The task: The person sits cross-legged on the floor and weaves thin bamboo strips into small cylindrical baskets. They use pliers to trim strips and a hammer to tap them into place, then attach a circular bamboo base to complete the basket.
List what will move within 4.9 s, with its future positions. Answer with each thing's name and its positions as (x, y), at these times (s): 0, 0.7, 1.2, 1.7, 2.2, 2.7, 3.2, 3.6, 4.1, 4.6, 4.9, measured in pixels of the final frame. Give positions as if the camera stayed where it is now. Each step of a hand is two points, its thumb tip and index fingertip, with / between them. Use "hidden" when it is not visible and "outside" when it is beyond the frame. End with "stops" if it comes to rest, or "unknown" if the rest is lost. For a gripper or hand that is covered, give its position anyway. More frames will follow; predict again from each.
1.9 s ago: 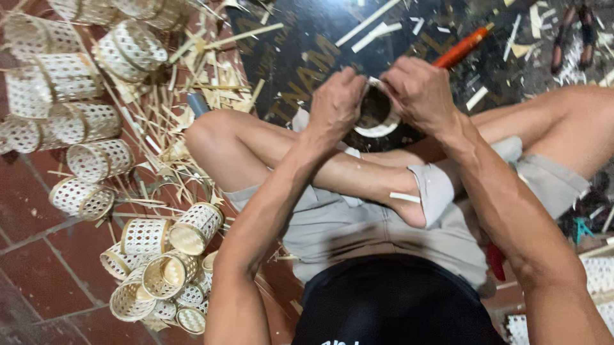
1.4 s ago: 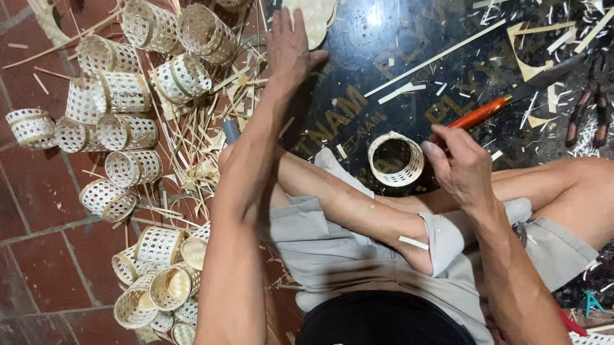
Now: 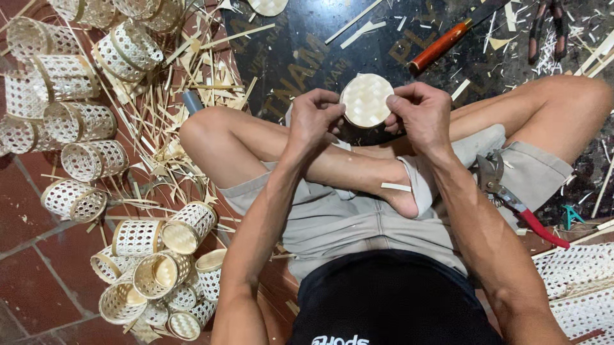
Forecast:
cylindrical woven bamboo basket: (367, 105) (369, 105) (369, 106) (367, 108) (366, 107) (363, 109) (363, 112) (363, 111) (378, 103) (366, 202) (366, 172)
round woven bamboo base: (367, 100) (371, 105) (370, 108) (367, 109) (366, 106) (363, 108) (363, 112) (363, 111) (395, 107) (391, 213) (371, 174)
left hand: (343, 105)/(341, 102) (350, 115)/(345, 95) (352, 117)/(351, 93) (360, 127)/(346, 86) (360, 118)/(341, 82) (362, 120)/(341, 86) (350, 112)/(340, 90) (347, 106)/(345, 88) (326, 118)/(345, 105) (328, 251)/(347, 200) (317, 211)/(347, 159)
right hand: (392, 97)/(392, 95) (395, 99)/(396, 94) (390, 101)/(398, 98) (372, 109)/(376, 87) (368, 109)/(374, 86) (370, 112)/(369, 89) (379, 102)/(377, 87) (382, 97)/(379, 85) (417, 93)/(404, 81) (421, 177)/(389, 151) (397, 144)/(377, 132)

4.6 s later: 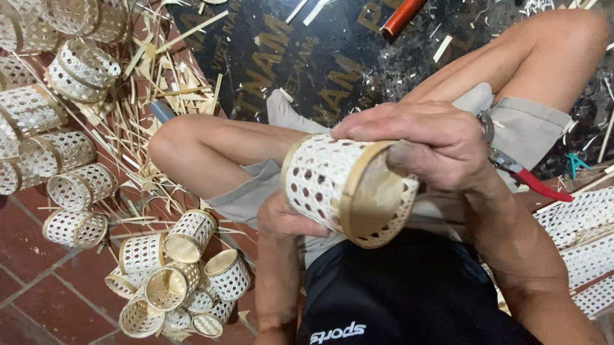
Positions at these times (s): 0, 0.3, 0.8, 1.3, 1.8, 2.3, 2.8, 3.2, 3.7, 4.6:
cylindrical woven bamboo basket: (347, 188) (345, 154) (347, 140) (349, 136) (361, 172) (374, 193) (371, 199) (360, 215) (389, 203) (349, 178)
round woven bamboo base: (376, 195) (352, 154) (351, 141) (339, 143) (347, 175) (363, 187) (361, 197) (352, 209) (377, 213) (341, 182)
left hand: (322, 239)/(334, 183) (303, 201)/(328, 140) (312, 177)/(339, 137) (382, 180)/(359, 170) (385, 211)/(399, 205) (350, 251)/(378, 268) (377, 255)/(365, 284) (373, 275)/(304, 178) (370, 266)/(329, 172) (351, 230)/(266, 161)
right hand: (394, 158)/(358, 133) (371, 120)/(348, 110) (371, 103)/(352, 89) (397, 106)/(366, 95) (393, 143)/(377, 131) (420, 157)/(379, 140) (396, 164)/(372, 163) (358, 149)/(352, 160) (430, 165)/(406, 163) (381, 138)/(359, 129)

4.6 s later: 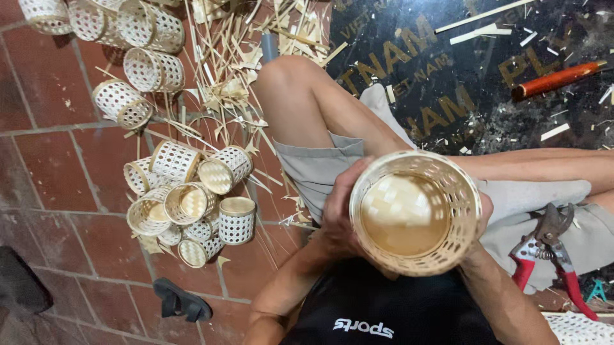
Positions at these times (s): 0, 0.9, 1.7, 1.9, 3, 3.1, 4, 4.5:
cylindrical woven bamboo basket: (414, 213) (435, 233) (404, 211) (404, 210) (400, 211) (398, 213) (423, 203) (462, 245)
round woven bamboo base: (405, 212) hidden (407, 189) (407, 190) (403, 193) (401, 194) (418, 205) (453, 246)
left hand: (401, 262)/(363, 162) (387, 213)/(399, 206) (402, 216)/(404, 195) (400, 218)/(399, 198) (400, 214)/(388, 202) (395, 213)/(389, 202) (384, 176)/(404, 169) (410, 205)/(436, 203)
right hand: (457, 192)/(436, 172) (487, 230)/(457, 178) (416, 211)/(421, 199) (417, 217)/(423, 204) (409, 214)/(422, 200) (408, 217)/(420, 201) (451, 200)/(470, 170) (492, 236)/(500, 210)

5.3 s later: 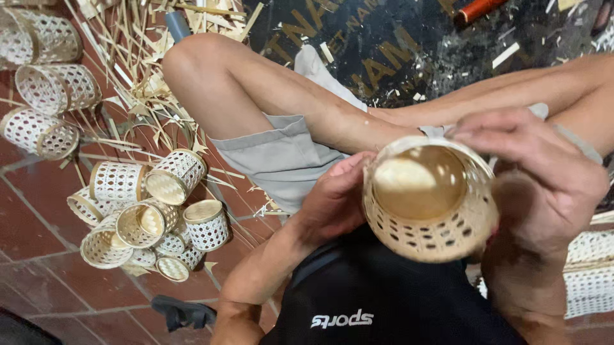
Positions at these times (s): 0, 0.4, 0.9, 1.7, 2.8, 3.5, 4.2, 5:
cylindrical woven bamboo basket: (430, 198) (422, 161) (413, 176) (368, 154) (415, 158) (390, 25) (402, 22) (402, 22)
round woven bamboo base: (417, 182) hidden hidden (365, 158) (412, 158) (391, 22) (403, 21) (403, 21)
gray plastic pipe: (178, 25) (178, 25) (178, 25) (178, 25) (178, 25) (178, 25) (178, 25) (176, 9)
left hand: (361, 163)/(387, 163) (364, 165)/(367, 159) (369, 176)/(367, 174) (324, 138)/(348, 131) (355, 141)/(372, 135) (381, 77)/(384, 70) (349, 50)/(347, 39) (203, 94)/(204, 81)
right hand: (513, 184)/(477, 144) (406, 212)/(403, 177) (395, 205)/(389, 173) (447, 190)/(470, 153) (440, 198)/(473, 142) (442, 112)/(446, 87) outside outside

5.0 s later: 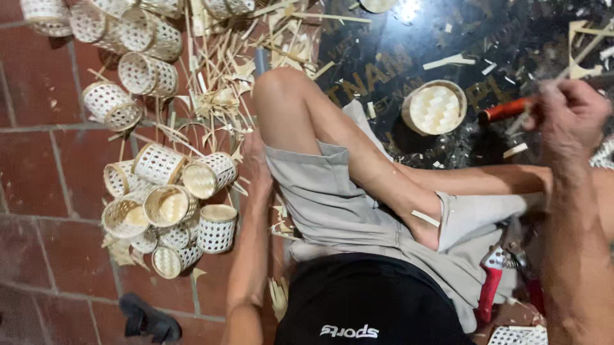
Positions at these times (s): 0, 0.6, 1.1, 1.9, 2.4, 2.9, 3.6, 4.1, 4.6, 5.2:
long thin bamboo strip: (556, 84) outside (585, 250) (506, 234) (460, 217) (506, 232) (447, 245) (479, 122) (458, 179) (422, 165)
gray plastic pipe: (261, 63) (226, 110) (491, 126) (501, 166) (512, 249) (488, 159) (496, 267) (527, 95) (500, 157) (456, 114)
left hand: (260, 128)/(263, 118) (254, 149)/(248, 137) (433, 174)/(459, 163) (423, 196)/(449, 219) (430, 244)/(437, 235) (431, 174)/(454, 193) (434, 241)/(440, 240) (453, 141)/(469, 99) (436, 167)/(450, 179) (389, 157)/(402, 127)
right hand: (540, 92)/(531, 94) (544, 140)/(533, 153) (515, 213)/(511, 213) (597, 214)/(580, 220) (455, 189)/(446, 193) (535, 266)/(522, 243) (471, 241)/(452, 224) (484, 135)/(488, 127) (469, 183)/(480, 137) (422, 159)/(436, 120)

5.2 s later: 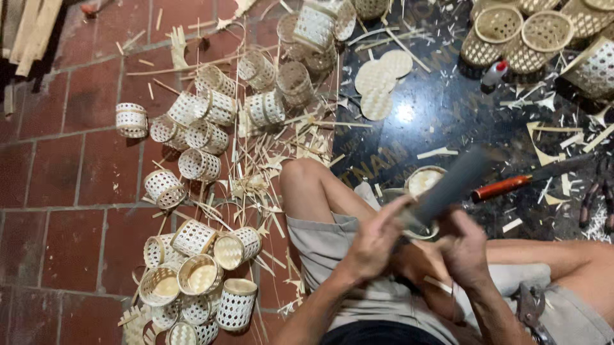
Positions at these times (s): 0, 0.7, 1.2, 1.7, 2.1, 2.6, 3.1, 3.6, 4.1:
long thin bamboo strip: (420, 233) (425, 256) (445, 264) (419, 246) (408, 252) (404, 253) (401, 255) stops
gray plastic pipe: (441, 195) (271, 226) hidden hidden hidden hidden hidden hidden hidden
dark-handled pliers: (600, 192) (600, 192) (600, 192) (599, 237) (518, 281) (472, 294) (460, 303) (455, 299) (453, 302)
left hand: (394, 227)/(403, 205) (276, 216)/(269, 211) (411, 272)/(419, 264) (411, 263)/(423, 259) (433, 281)/(437, 280) (437, 290)/(436, 286) (429, 300)/(426, 297) (419, 293)/(416, 290) (421, 299)/(414, 295)
right hand: (424, 232)/(430, 201) (452, 236)/(438, 232) (459, 259)/(443, 250) (587, 221)/(602, 209) (526, 326)/(527, 304) outside/(473, 331) outside outside/(450, 333) outside

